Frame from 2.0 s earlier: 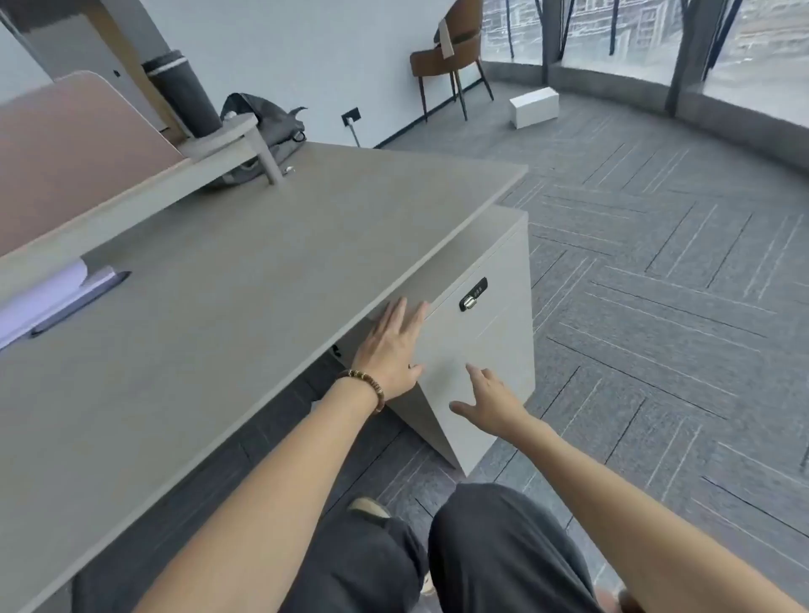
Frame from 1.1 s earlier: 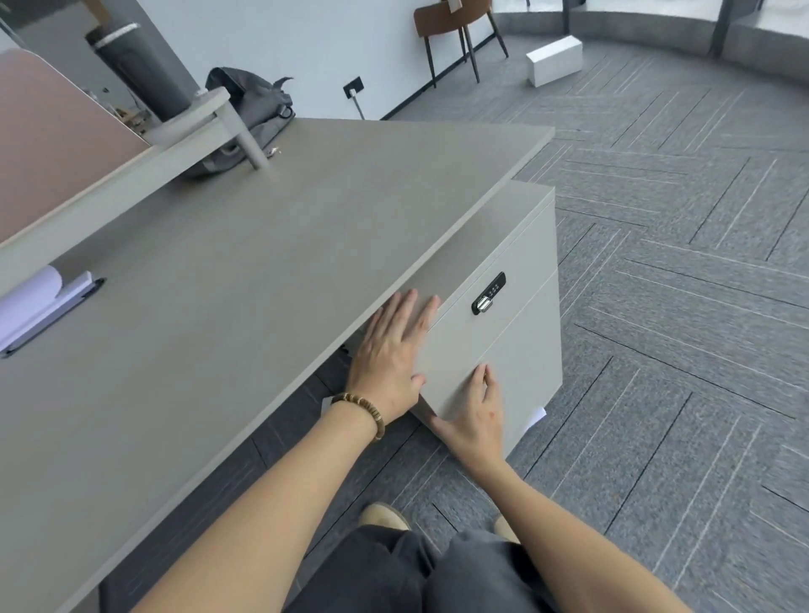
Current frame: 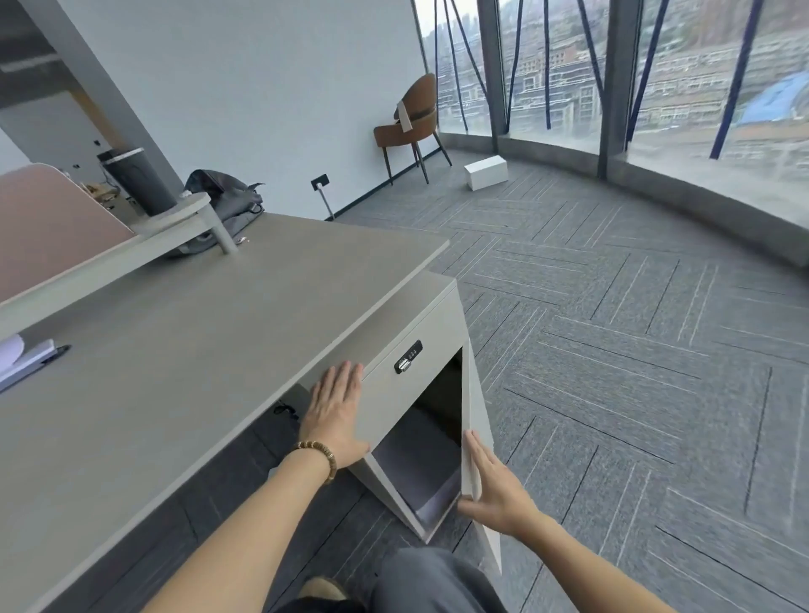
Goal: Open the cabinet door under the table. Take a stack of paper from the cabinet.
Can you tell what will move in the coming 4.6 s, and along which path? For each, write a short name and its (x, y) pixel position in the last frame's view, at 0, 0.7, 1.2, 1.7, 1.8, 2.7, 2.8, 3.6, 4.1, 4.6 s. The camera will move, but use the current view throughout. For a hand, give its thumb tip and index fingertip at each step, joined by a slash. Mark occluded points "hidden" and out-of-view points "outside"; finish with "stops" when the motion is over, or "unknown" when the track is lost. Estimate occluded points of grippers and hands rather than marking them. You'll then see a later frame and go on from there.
grey cabinet door: (480, 449) (543, 425) (543, 416) (550, 411) (549, 411) (618, 411) stops
stack of white paper: (420, 465) (420, 465) (420, 465) (420, 465) (420, 465) (420, 465) (420, 465) (420, 415) (420, 416) (425, 423)
left hand: (373, 438)/(353, 359) (383, 430)/(354, 359) (389, 419)/(356, 359) (398, 414)/(362, 366) (401, 414)/(387, 377) (441, 484)/(420, 469) (443, 488)/(421, 475) (444, 501)/(424, 481) (445, 503)/(425, 482) (455, 521)/(440, 499)
right hand: (463, 501)/(468, 429) (559, 440)/(566, 391) (580, 423)/(582, 371) (554, 411)/(569, 365) (545, 407)/(557, 367) (465, 461)/(475, 450) (464, 464)/(474, 452) (456, 460)/(468, 461) (454, 455)/(463, 460) (472, 474)/(477, 473)

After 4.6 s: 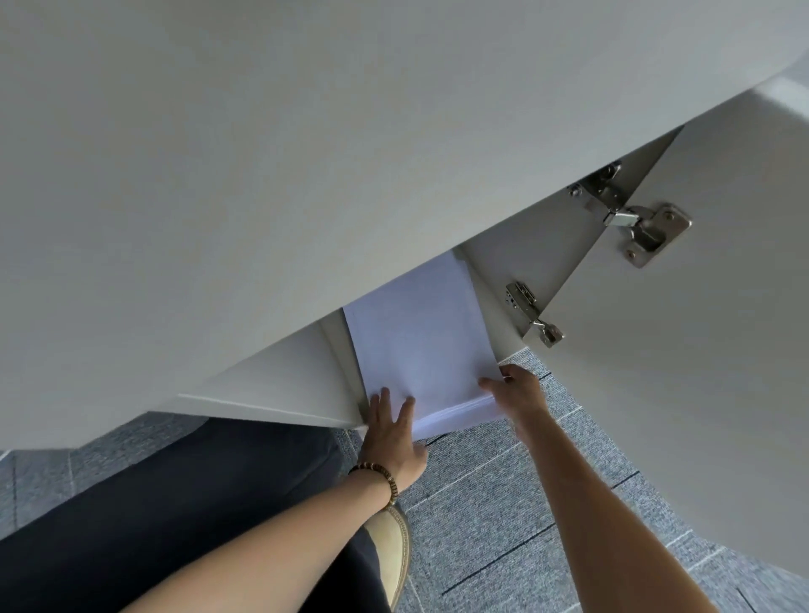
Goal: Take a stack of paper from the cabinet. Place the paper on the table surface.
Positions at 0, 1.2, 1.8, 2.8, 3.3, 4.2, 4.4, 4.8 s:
stack of white paper: (422, 344) (449, 394) (467, 437) hidden hidden hidden hidden hidden
left hand: (418, 440)/(410, 393) (425, 422)/(424, 425) (420, 459)/(404, 422) unknown
right hand: (479, 382)/(486, 378) (489, 399)/(497, 385) (508, 437)/(518, 407) unknown

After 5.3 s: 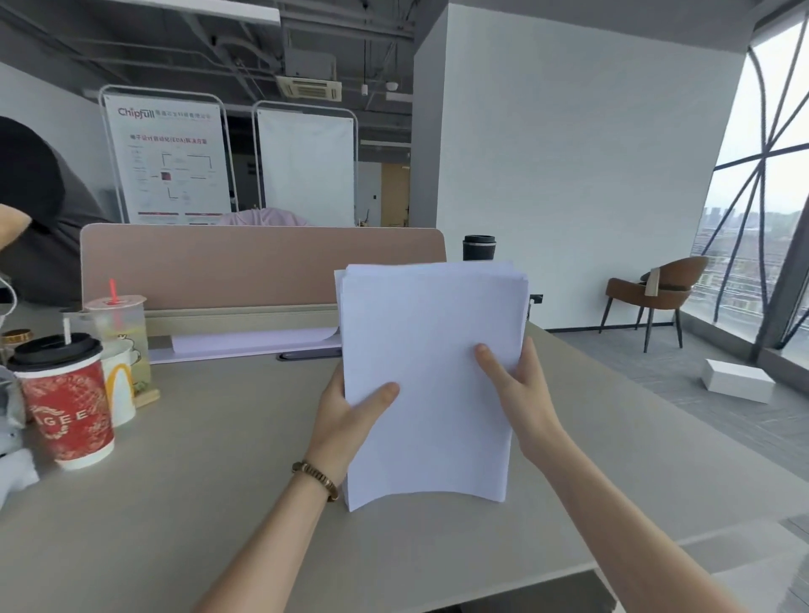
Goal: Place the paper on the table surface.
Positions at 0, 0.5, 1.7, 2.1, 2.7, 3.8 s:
stack of white paper: (430, 382) (431, 382) (543, 399) (570, 397) (560, 382) (556, 380)
left hand: (395, 386)/(381, 362) (398, 412)/(392, 401) (529, 434)/(497, 416) (564, 421)/(531, 407) (557, 396)/(515, 390) (553, 384)/(512, 385)
right hand: (479, 346)/(487, 332) (473, 391)/(474, 378) (594, 430)/(601, 428) (610, 416)/(614, 415) (595, 395)/(604, 397) (599, 382)/(608, 373)

